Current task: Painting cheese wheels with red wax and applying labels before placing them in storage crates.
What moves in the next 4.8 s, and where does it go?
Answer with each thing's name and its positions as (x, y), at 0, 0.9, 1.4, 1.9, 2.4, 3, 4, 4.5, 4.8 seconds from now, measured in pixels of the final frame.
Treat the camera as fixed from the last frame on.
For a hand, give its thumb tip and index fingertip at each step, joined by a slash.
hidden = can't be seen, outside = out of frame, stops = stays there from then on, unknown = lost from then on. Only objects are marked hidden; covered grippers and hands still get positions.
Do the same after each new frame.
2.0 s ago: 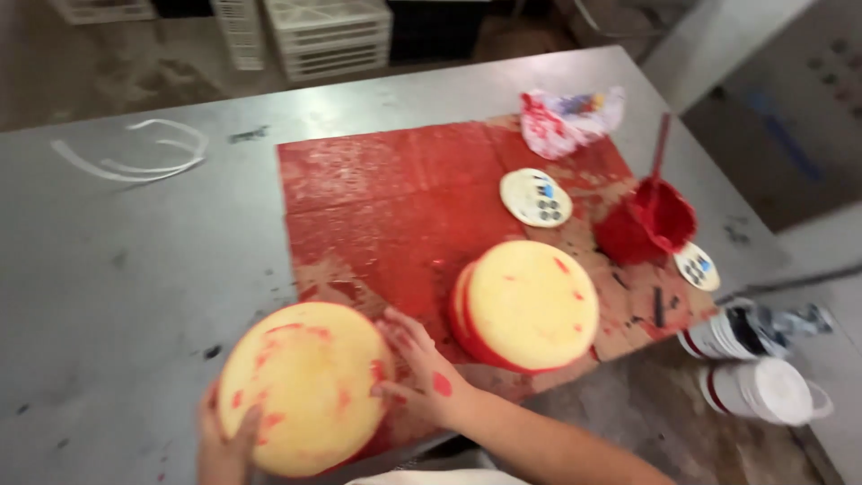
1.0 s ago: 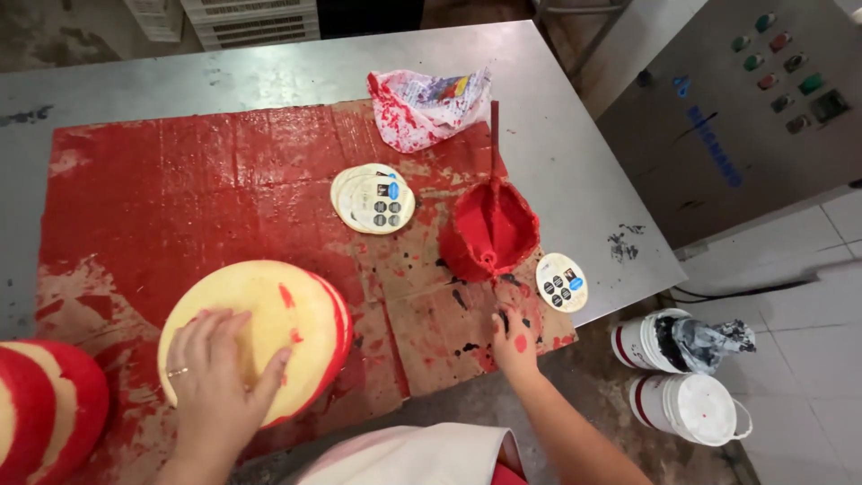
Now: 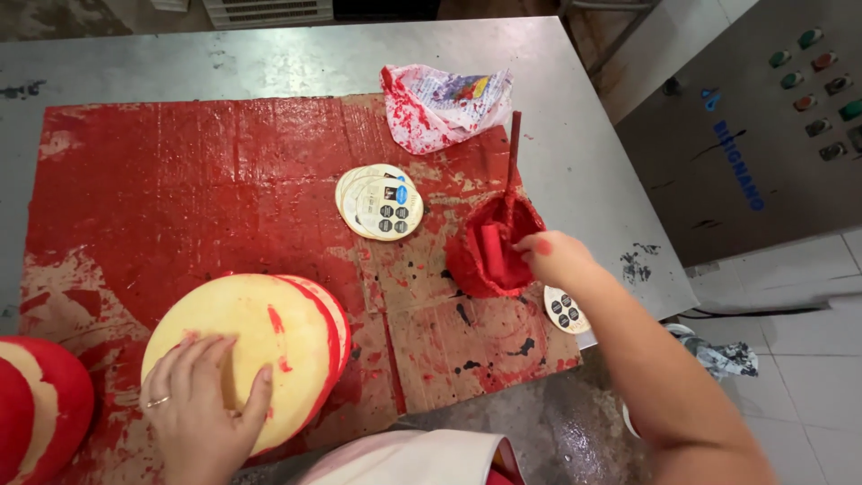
small red paint roller with black handle: (502, 248) (572, 247) (536, 268) (339, 316) (318, 338) (371, 336) (344, 287) (365, 358) (346, 301)
left hand: (261, 367)/(230, 339) (261, 371)/(230, 343) (258, 367)/(229, 344) (179, 446)/(141, 430) (166, 479)/(140, 448) (174, 411)/(154, 366) (182, 401)/(221, 395) (190, 422)/(234, 406) (211, 419)/(249, 404)
right hand: (545, 257)/(515, 251) (573, 283)/(572, 263) (544, 300)/(541, 284) (393, 343)/(374, 326) (361, 361)/(345, 345) (405, 373)/(395, 357) (386, 317)/(372, 308) (410, 378)/(395, 366) (389, 334)/(375, 322)

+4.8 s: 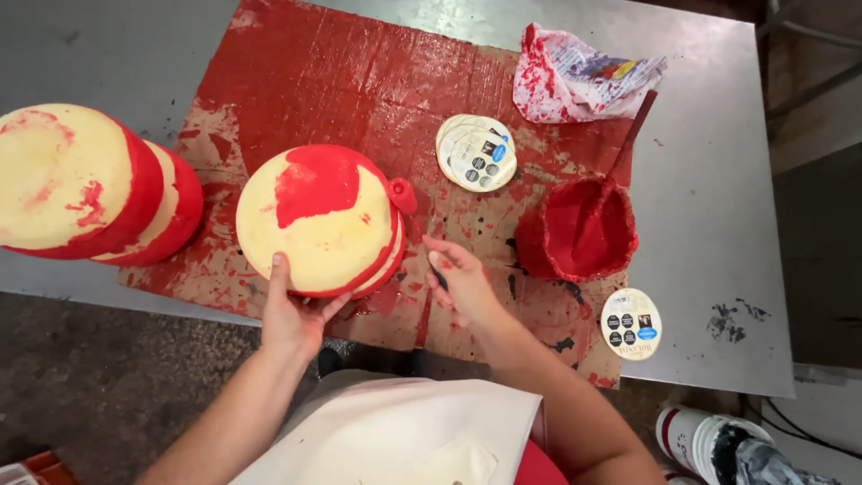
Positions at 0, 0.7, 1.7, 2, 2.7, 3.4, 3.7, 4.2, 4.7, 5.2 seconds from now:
cheese wheel with red wax coating: (317, 221) (306, 222) (313, 220) (311, 218) (308, 226) (314, 237) (311, 231) (306, 228) (308, 232) (317, 239)
small red paint roller with black handle: (409, 216) (365, 175) (417, 238) (420, 217) (387, 197) (380, 233) (340, 167) (398, 215) (397, 284) (403, 199)
left hand: (269, 246)/(301, 262) (279, 246)/(293, 262) (254, 195)/(262, 191) (266, 213)/(258, 191) (270, 238)/(245, 215) (288, 272)/(253, 252) (290, 264)/(247, 251) (248, 239)/(258, 245) (262, 239)/(279, 251) (311, 283)/(307, 268)
right hand: (435, 259)/(427, 245) (406, 216)/(395, 197) (440, 282)/(432, 268) (439, 267)/(432, 254) (415, 255)/(408, 234) (422, 261)/(411, 239) (384, 197)/(384, 189) (428, 252)/(418, 237) (432, 322)/(424, 309) (432, 244)/(424, 226)

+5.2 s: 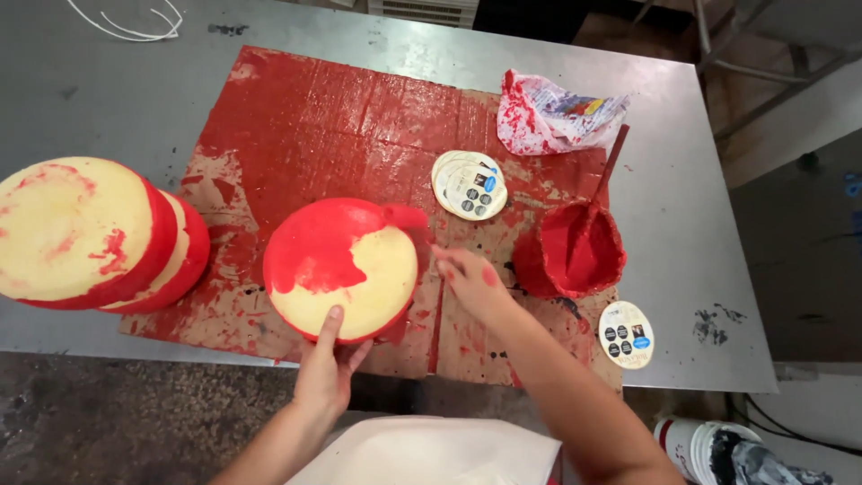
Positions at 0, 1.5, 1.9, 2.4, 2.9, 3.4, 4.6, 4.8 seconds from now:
small red paint roller with black handle: (415, 228) (397, 266) (293, 208) (415, 282) (428, 303) (435, 303) (397, 351) (408, 338)
right hand: (445, 268)/(435, 252) (456, 294)/(427, 267) (360, 227)/(333, 213) (470, 317)/(449, 286) (471, 339)/(457, 315) (470, 333)/(458, 321) (440, 367)/(429, 361) (456, 357)/(444, 349)

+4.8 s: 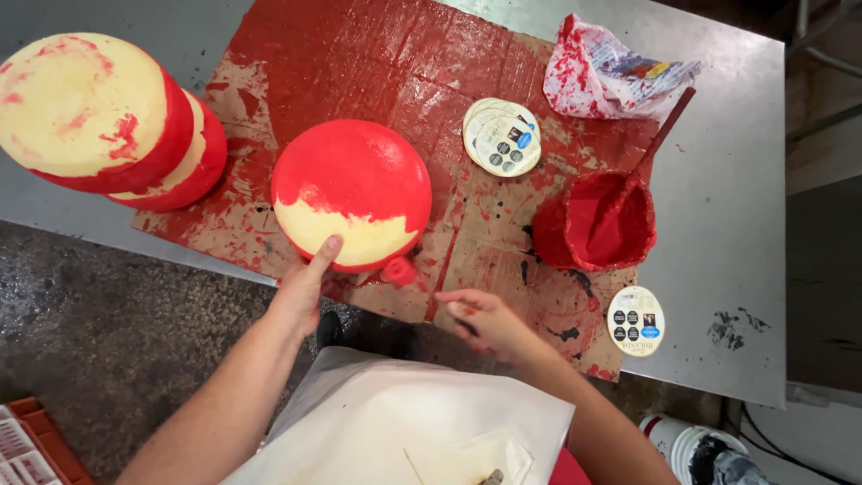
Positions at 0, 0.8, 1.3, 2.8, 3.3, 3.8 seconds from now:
small red paint roller with black handle: (408, 279) (423, 266) (441, 251) (400, 199) (341, 212) (382, 202)
left hand: (346, 222)/(324, 225) (233, 196)/(288, 198) (238, 161)/(298, 182) (246, 208)/(294, 220) stops
right hand: (453, 306)/(442, 297) (457, 306)/(450, 289) (466, 291)/(460, 276) (434, 262)/(428, 232) (380, 271)/(373, 237) (407, 242)/(410, 238)

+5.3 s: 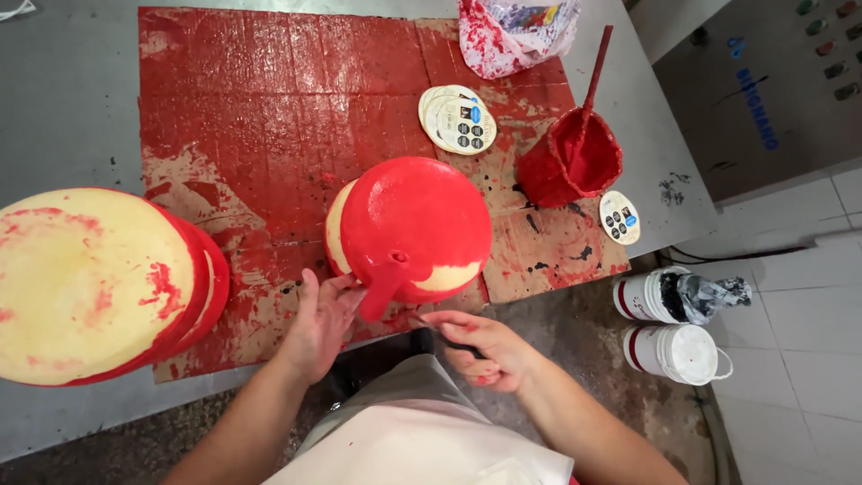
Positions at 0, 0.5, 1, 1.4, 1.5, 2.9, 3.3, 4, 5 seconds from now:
small red paint roller with black handle: (391, 299) (474, 321) (354, 287) (352, 283) (357, 288) (477, 298) (461, 313) (450, 295) (478, 282)
left hand: (302, 275)/(362, 280) (303, 278)/(362, 277) (271, 296)/(344, 278) (247, 326)/(319, 304) (241, 331)/(312, 309) (252, 326)/(318, 311) (299, 308)/(357, 299) (318, 294)/(374, 290) (318, 301)/(373, 291)
right hand: (453, 331)/(431, 323) (519, 362)/(508, 365) (395, 328)/(385, 336) (380, 326)/(374, 343) (381, 328)/(375, 345) (524, 329)/(520, 345) (511, 336)/(509, 340) (494, 301)/(509, 303) (525, 283)/(534, 284)

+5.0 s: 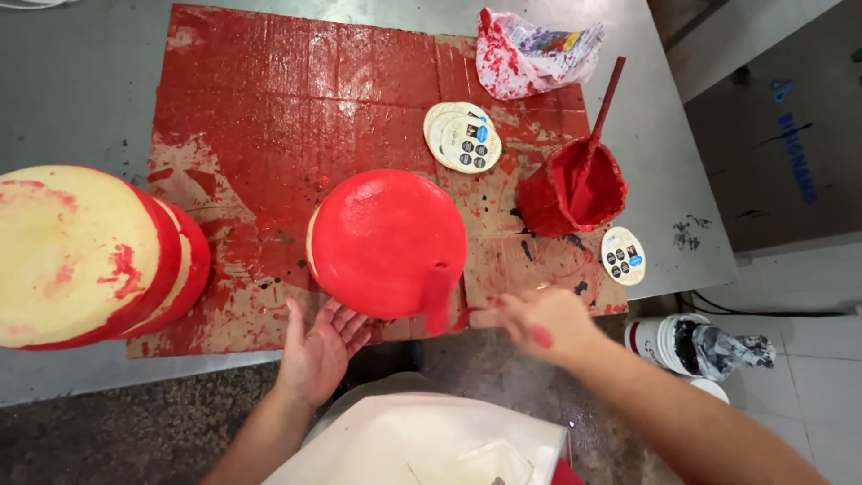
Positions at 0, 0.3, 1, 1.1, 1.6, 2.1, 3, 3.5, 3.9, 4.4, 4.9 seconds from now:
small red paint roller with black handle: (448, 306) (482, 283) (464, 291) (487, 276) (372, 230) (470, 210) (488, 259) (452, 323) (494, 220) (347, 283) (484, 296)
right hand: (496, 314)/(507, 316) (523, 292)/(542, 300) (501, 296)/(514, 306) (525, 282)/(551, 309) (413, 227)/(431, 245) (502, 236)/(508, 258) (510, 287)/(517, 311) (493, 342)/(500, 364) (529, 257)/(531, 274) (412, 295)/(407, 276) (533, 319)/(544, 321)

